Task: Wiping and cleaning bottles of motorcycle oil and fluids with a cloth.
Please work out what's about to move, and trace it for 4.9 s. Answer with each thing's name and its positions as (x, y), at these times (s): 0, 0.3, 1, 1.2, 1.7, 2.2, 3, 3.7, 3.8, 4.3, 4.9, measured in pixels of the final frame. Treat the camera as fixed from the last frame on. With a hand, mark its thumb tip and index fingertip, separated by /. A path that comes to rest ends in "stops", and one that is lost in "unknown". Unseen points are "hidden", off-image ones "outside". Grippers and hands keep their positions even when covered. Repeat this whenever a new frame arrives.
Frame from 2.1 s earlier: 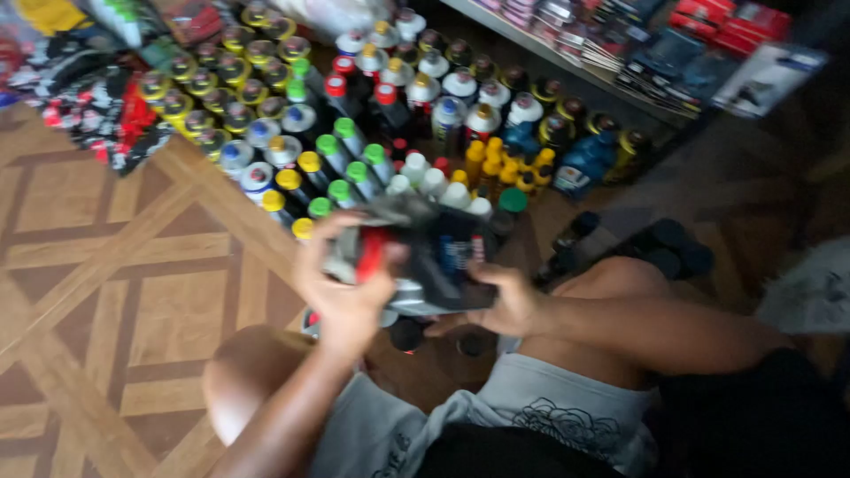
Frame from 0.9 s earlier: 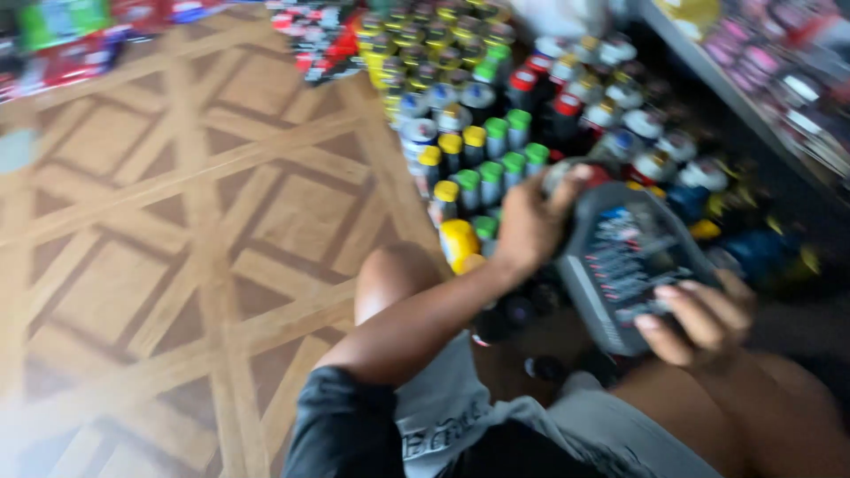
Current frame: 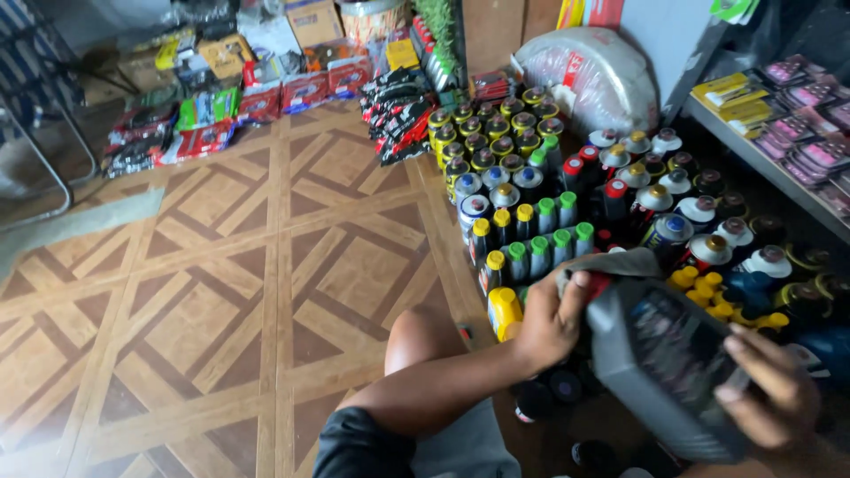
grey Motul oil bottle with red cap: (664, 361) (660, 360) (712, 314) (701, 307) (706, 267) (685, 265) (644, 269) (642, 275) (638, 278) (644, 260) (649, 260)
grey wiping cloth: (611, 266) (608, 264) (647, 237) (630, 228) (630, 204) (607, 218) (589, 205) (647, 212) (644, 214) (588, 212) (569, 208)
left hand: (585, 275)/(602, 263) (597, 268)/(603, 281) (643, 266)/(643, 223) (618, 234)/(623, 246) (630, 235)/(630, 198) (635, 240)/(624, 212) (600, 218)/(599, 203) (615, 244)/(625, 210) (614, 247)/(621, 217) (600, 216)/(606, 218) (577, 205)/(598, 205)
right hand: (718, 385)/(724, 371) (695, 394)/(699, 379) (723, 359)/(730, 328) (699, 358)/(777, 314) (750, 288)/(742, 266) (726, 277)/(773, 241) (642, 314)/(713, 278) (696, 264)/(641, 286) (695, 263)/(641, 285) (711, 258)/(681, 258) (658, 308)/(740, 265)

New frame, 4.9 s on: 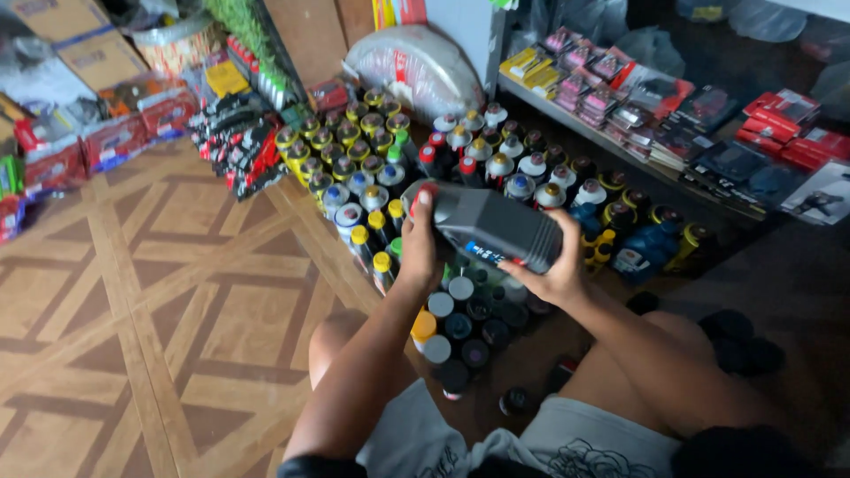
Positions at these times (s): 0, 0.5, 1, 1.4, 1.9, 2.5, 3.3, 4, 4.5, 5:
grey Motul oil bottle with red cap: (489, 227) (478, 233) (493, 219) (492, 226) (472, 237) (489, 240) (496, 235) (487, 243) (535, 204) (493, 242)
grey wiping cloth: (417, 199) (431, 192) (416, 202) (416, 204) (421, 219) (432, 221) (448, 224) (441, 227) (487, 216) (484, 227)
left hand: (422, 195)/(441, 191) (420, 193)/(438, 191) (440, 199)/(440, 191) (443, 197)/(444, 189) (434, 196)/(460, 201) (441, 201)/(456, 199) (488, 235)/(476, 201) (486, 241)/(470, 210) (524, 259)/(483, 208) (449, 206)/(459, 189)
right hand: (505, 264)/(548, 213) (485, 274)/(526, 235) (497, 259)/(540, 217) (495, 270)/(541, 228) (509, 254)/(503, 220) (516, 261)/(501, 209) (511, 273)/(530, 196) (508, 278)/(515, 202) (549, 221)/(551, 189) (512, 277)/(529, 204)

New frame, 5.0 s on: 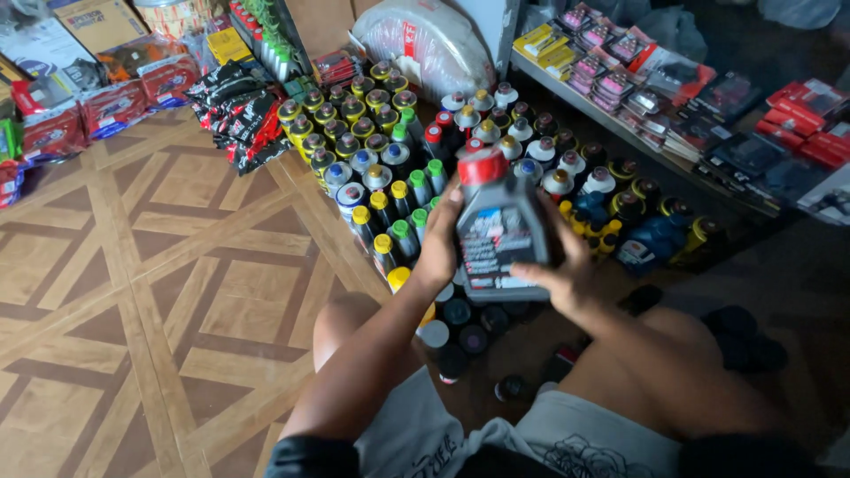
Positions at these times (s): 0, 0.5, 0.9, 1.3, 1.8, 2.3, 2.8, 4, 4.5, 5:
grey Motul oil bottle with red cap: (499, 232) (549, 211) (537, 209) (514, 213) (538, 238) (554, 216) (560, 217) (515, 237) (522, 213) (516, 235)
grey wiping cloth: (491, 216) (488, 227) (479, 222) (475, 181) (513, 190) (522, 196) (536, 213) (488, 273) (473, 210) (477, 210)
left hand: (454, 194)/(466, 175) (512, 234)/(511, 212) (494, 220)/(506, 216) (502, 220)/(474, 184) (517, 242)/(533, 196) (531, 263)/(536, 203) (558, 290)/(562, 218) (537, 250)/(529, 235) (480, 211)/(484, 194) (504, 220)/(491, 170)
right hand: (519, 269)/(539, 193) (565, 241)/(598, 178) (592, 205)/(548, 201) (536, 218)/(513, 219) (568, 216)/(526, 219) (598, 195)/(532, 187) (601, 194)/(547, 186) (540, 208)/(527, 196) (568, 209)/(528, 204) (550, 236)/(525, 216)

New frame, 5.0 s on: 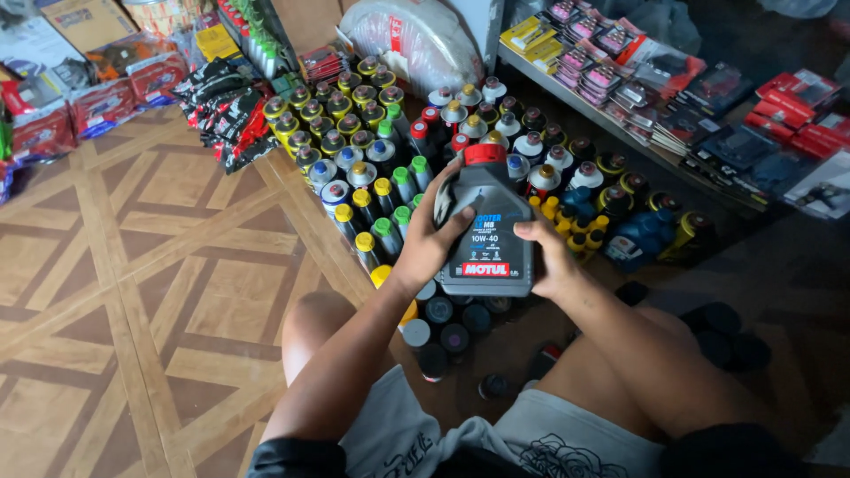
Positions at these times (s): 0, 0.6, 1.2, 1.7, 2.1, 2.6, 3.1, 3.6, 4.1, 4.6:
grey Motul oil bottle with red cap: (486, 228) (498, 223) (483, 240) (508, 210) (494, 228) (496, 213) (502, 244) (518, 231) (494, 214) (499, 226)
grey wiping cloth: (445, 203) (450, 208) (435, 217) (455, 228) (447, 190) (515, 236) (473, 189) (471, 213) (437, 252) (439, 228)
left hand: (472, 213)/(459, 162) (471, 213)/(467, 175) (461, 212)/(457, 195) (475, 220)/(476, 201) (475, 228)/(452, 182) (529, 316)/(534, 252) (498, 268)/(495, 203) (504, 300)/(493, 216) (478, 269)/(451, 214) (467, 244)/(443, 198)
right hand: (521, 229)/(498, 209) (534, 224)/(512, 204) (513, 235)/(498, 213) (574, 197)/(525, 187) (530, 206)/(484, 206) (551, 202)/(507, 208) (542, 216)/(500, 217) (563, 214)/(514, 207) (555, 205)/(520, 193) (536, 200)/(515, 199)

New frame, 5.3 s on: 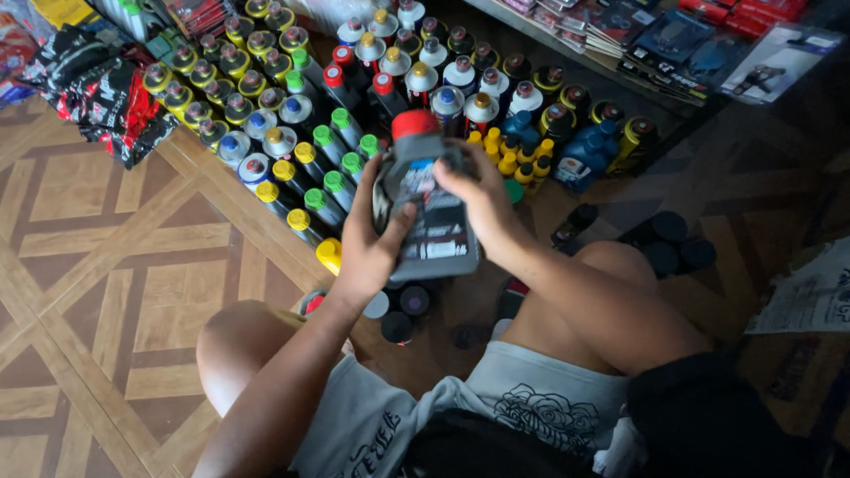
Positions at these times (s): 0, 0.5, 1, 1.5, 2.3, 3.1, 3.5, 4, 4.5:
grey Motul oil bottle with red cap: (429, 202) (454, 170) (426, 196) (420, 196) (453, 200) (459, 187) (471, 184) (456, 199) (465, 182)
grey wiping cloth: (381, 202) (399, 197) (384, 215) (376, 174) (388, 160) (458, 208) (406, 177) (387, 175) (422, 191)
left hand: (411, 205)/(382, 157) (425, 215)/(406, 167) (392, 191)/(405, 184) (397, 189)/(380, 158) (445, 220)/(413, 153) (502, 310)/(492, 233) (456, 249)/(437, 189) (452, 252)/(420, 190) (480, 267)/(447, 188)
right hand: (442, 170)/(443, 149) (489, 130)/(484, 129) (474, 143)/(440, 160) (457, 167)/(416, 176) (507, 159)/(455, 165) (522, 153)/(456, 164) (525, 150)/(471, 153) (506, 170)/(465, 174) (512, 142)/(469, 145)

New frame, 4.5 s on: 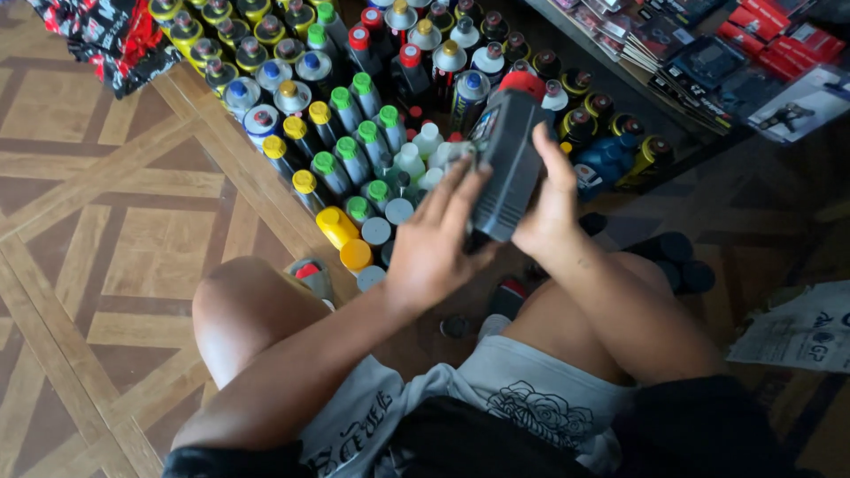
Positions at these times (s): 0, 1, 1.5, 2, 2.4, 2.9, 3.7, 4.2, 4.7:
grey Motul oil bottle with red cap: (507, 162) (304, 58) (355, 52) (379, 48) (386, 72) (386, 84) (386, 79) hidden hidden
grey wiping cloth: (452, 166) (286, 174) (295, 151) (293, 149) (298, 154) (299, 155) (300, 147) (302, 86) (274, 119)
grey Motul oil bottle with red cap: (412, 74) (412, 74) (412, 74) (412, 74) (412, 74) (412, 74) (414, 57) (374, 66) (352, 105)
left hand: (498, 253)/(480, 166) (257, 68)/(301, 81) (288, 108)/(310, 115) (285, 112)/(307, 120) (288, 117)/(309, 124) (289, 118)/(309, 125) (287, 131)/(307, 127) (297, 86)/(323, 57) (325, 78)/(300, 44)
right hand: (550, 126)/(502, 124) (415, 69)/(431, 42) unknown

